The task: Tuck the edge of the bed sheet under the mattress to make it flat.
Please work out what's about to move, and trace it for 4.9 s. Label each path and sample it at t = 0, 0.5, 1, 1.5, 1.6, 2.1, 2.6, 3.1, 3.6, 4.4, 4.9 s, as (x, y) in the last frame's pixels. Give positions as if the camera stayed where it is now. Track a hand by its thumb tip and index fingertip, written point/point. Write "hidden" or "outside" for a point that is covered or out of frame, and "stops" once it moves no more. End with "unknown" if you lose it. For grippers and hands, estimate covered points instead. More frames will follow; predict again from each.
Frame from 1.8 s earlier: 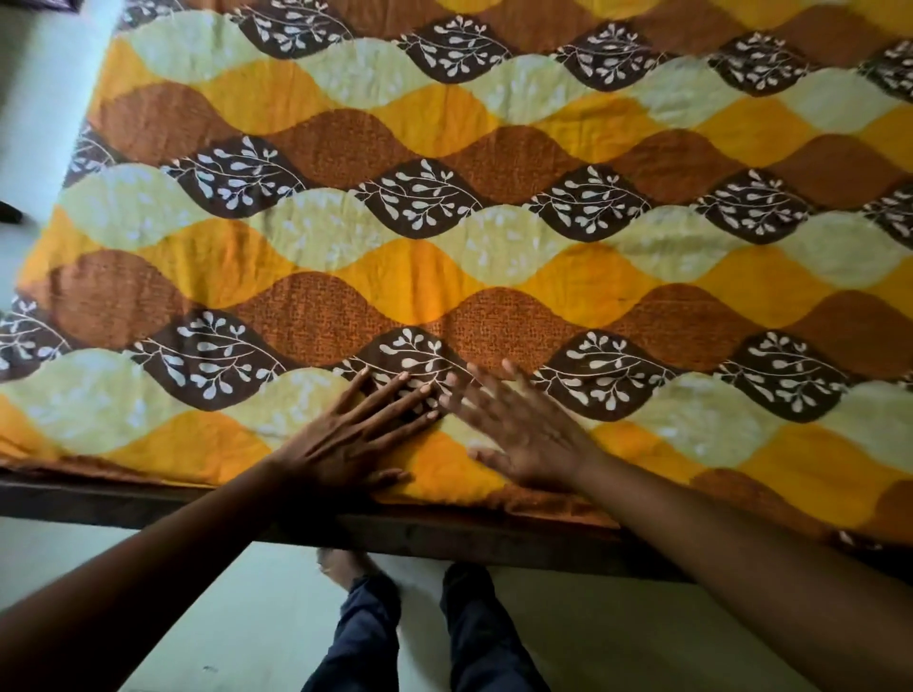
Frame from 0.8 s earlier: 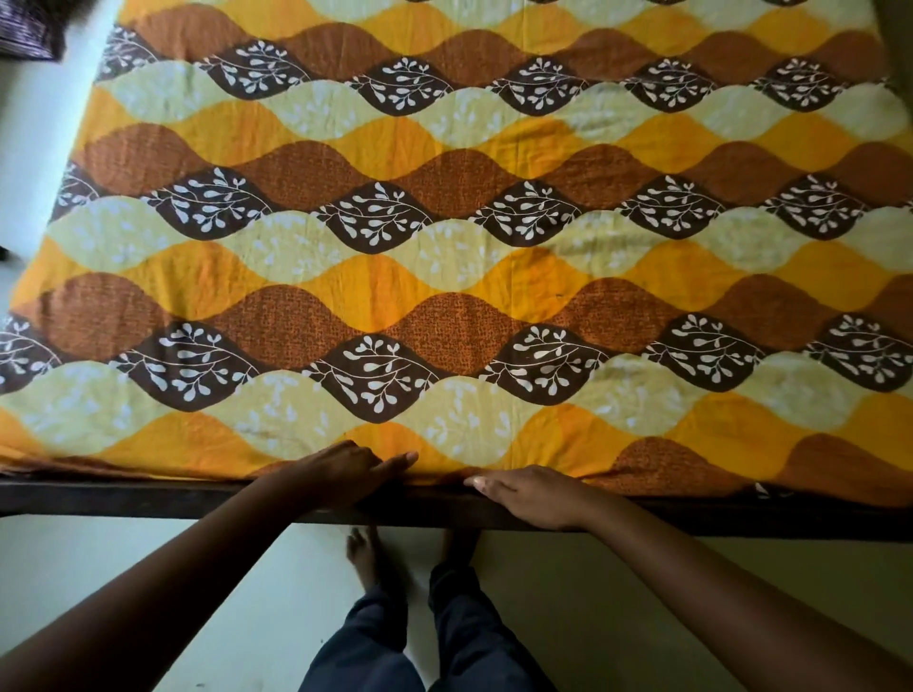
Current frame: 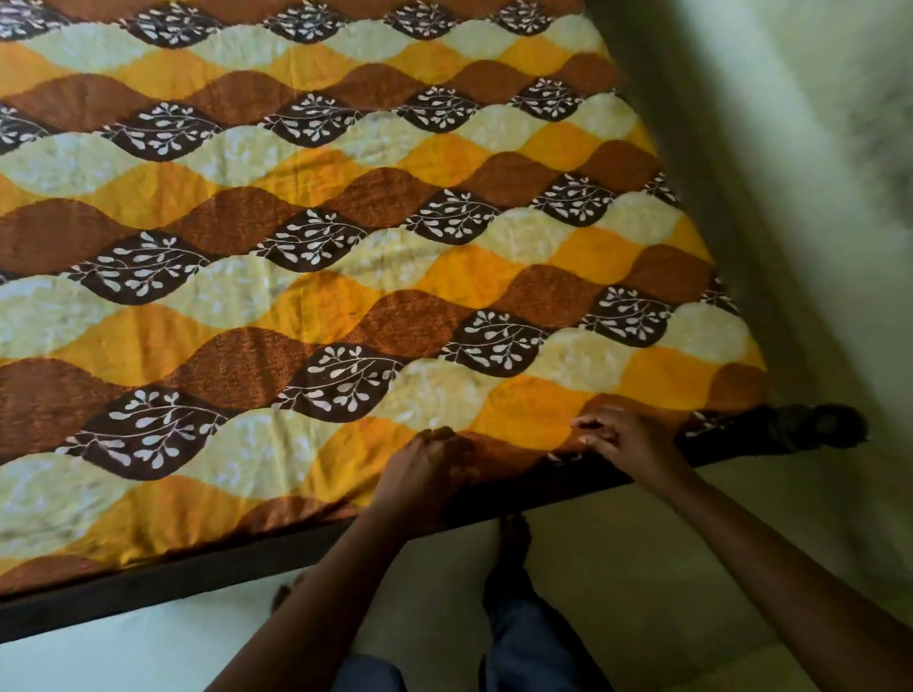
orange and brown patterned bed sheet: (342, 243) (428, 233) (436, 239) (426, 255) (416, 257) (420, 283) (412, 261) (448, 189) (463, 119) (478, 129) (506, 180)
left hand: (475, 459)/(479, 437) (558, 460)/(548, 464) (581, 447)/(538, 439) (486, 459)/(471, 486) (471, 460)/(456, 479) (433, 392)/(393, 357) (440, 392)/(400, 360) (527, 253)/(492, 236) (567, 207)/(537, 186) (566, 206)/(536, 185) unknown
right hand: (583, 444)/(572, 426) (618, 449)/(608, 446) (609, 445)/(585, 451) (541, 447)/(527, 447) (520, 444)/(511, 449) (448, 386)/(447, 346) (581, 344)/(594, 318) (535, 214)/(532, 188) (527, 125)/(524, 100) (600, 116)/(622, 96) (670, 202)/(665, 209)

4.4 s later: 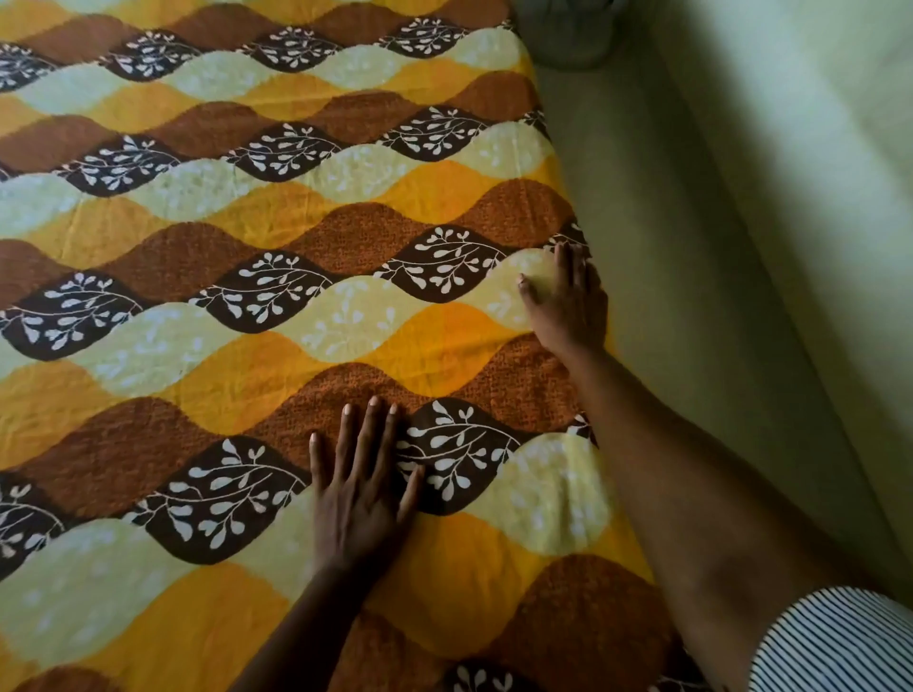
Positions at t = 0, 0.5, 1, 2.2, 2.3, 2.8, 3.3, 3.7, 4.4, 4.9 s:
orange and brown patterned bed sheet: (285, 328) (334, 402) (329, 512) outside outside outside (192, 688) outside (107, 683) outside
right hand: (522, 277)/(566, 243) (620, 443)/(630, 427) (502, 531)/(511, 465) outside outside outside outside/(407, 631) outside outside/(254, 691) outside

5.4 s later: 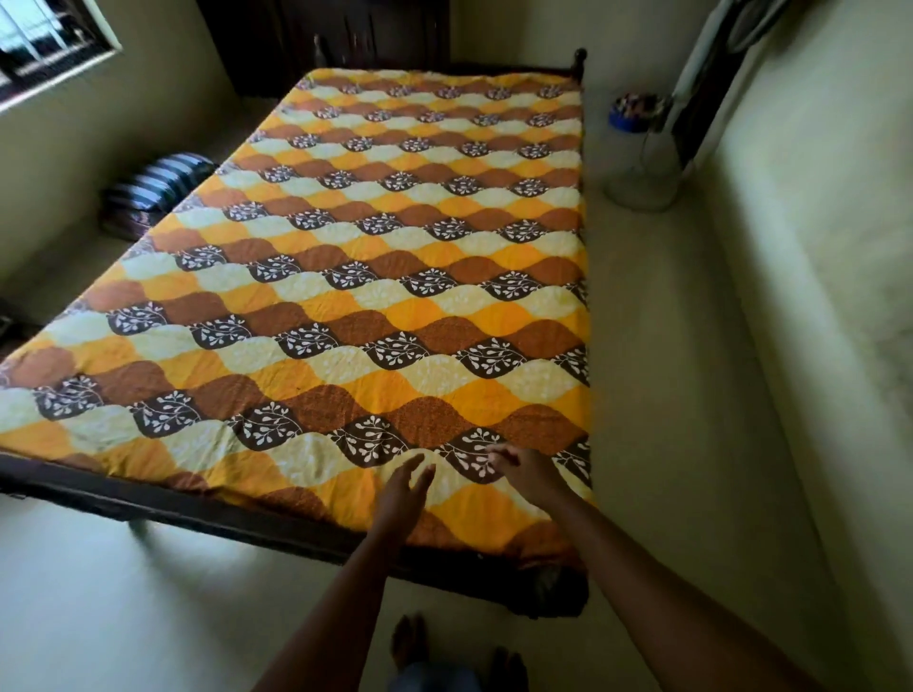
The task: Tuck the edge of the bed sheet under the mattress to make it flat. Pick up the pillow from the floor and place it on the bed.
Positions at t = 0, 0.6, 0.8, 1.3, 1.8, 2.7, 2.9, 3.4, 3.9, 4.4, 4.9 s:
left hand: (432, 466)/(424, 455) (409, 460)/(398, 455) (281, 481)/(279, 476) outside outside outside outside outside (24, 126)/(37, 134) (56, 115)/(64, 124) (108, 145)/(110, 153)
right hand: (488, 454)/(485, 449) (531, 450)/(527, 450) (411, 441)/(412, 444) outside outside outside outside (9, 185)/(26, 189) (56, 110)/(68, 116) (101, 97)/(107, 103) (146, 148)/(153, 157)

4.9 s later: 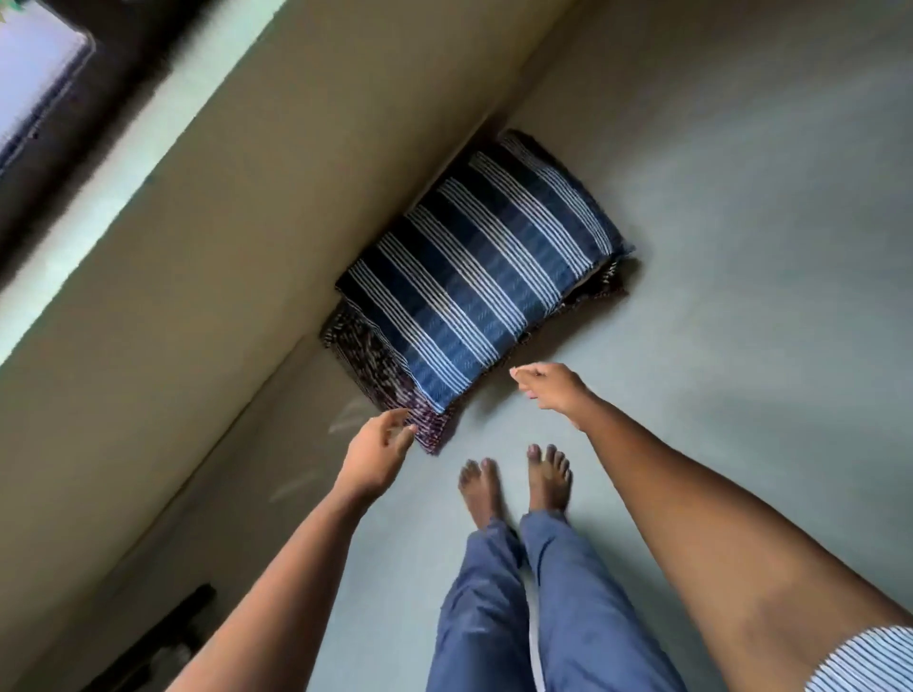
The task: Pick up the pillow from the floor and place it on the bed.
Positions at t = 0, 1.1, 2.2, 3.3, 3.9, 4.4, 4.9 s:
navy striped pillow: (478, 264) (629, 478) hidden hidden hidden hidden hidden
left hand: (416, 421)/(411, 409) (410, 457)/(410, 421) outside unknown
right hand: (507, 371)/(512, 384) (601, 433)/(612, 405) unknown

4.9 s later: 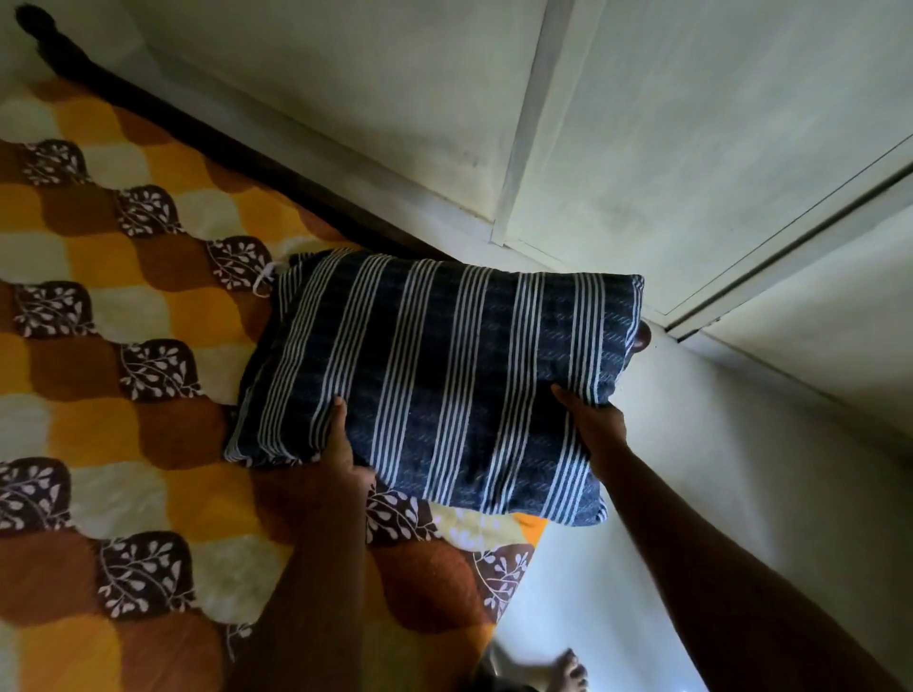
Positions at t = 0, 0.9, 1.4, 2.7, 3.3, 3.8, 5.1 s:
navy striped pillow: (442, 382) (459, 335) (459, 347) (490, 350) stops
left hand: (342, 409)/(330, 456) (393, 385)/(408, 420) (405, 439)/(411, 451) outside outside outside outside
right hand: (551, 388)/(574, 399) (549, 403)/(557, 411) (560, 433)/(569, 444) outside unknown

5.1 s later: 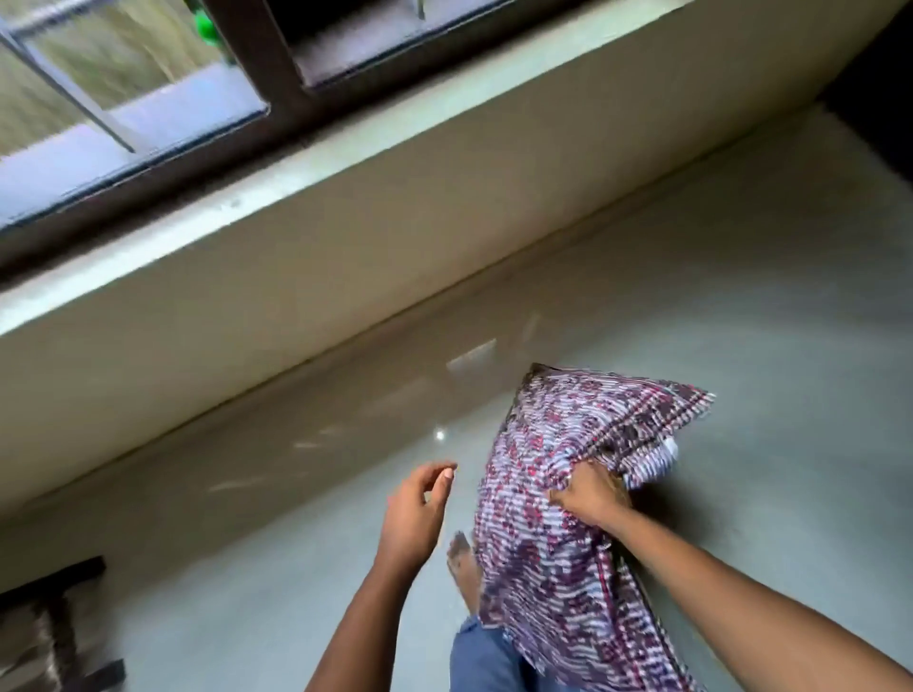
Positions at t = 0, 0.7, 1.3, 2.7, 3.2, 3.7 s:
maroon patterned pillow: (571, 521) outside outside hidden hidden hidden
left hand: (453, 475)/(462, 467) outside unknown
right hand: (548, 495)/(579, 507) outside unknown

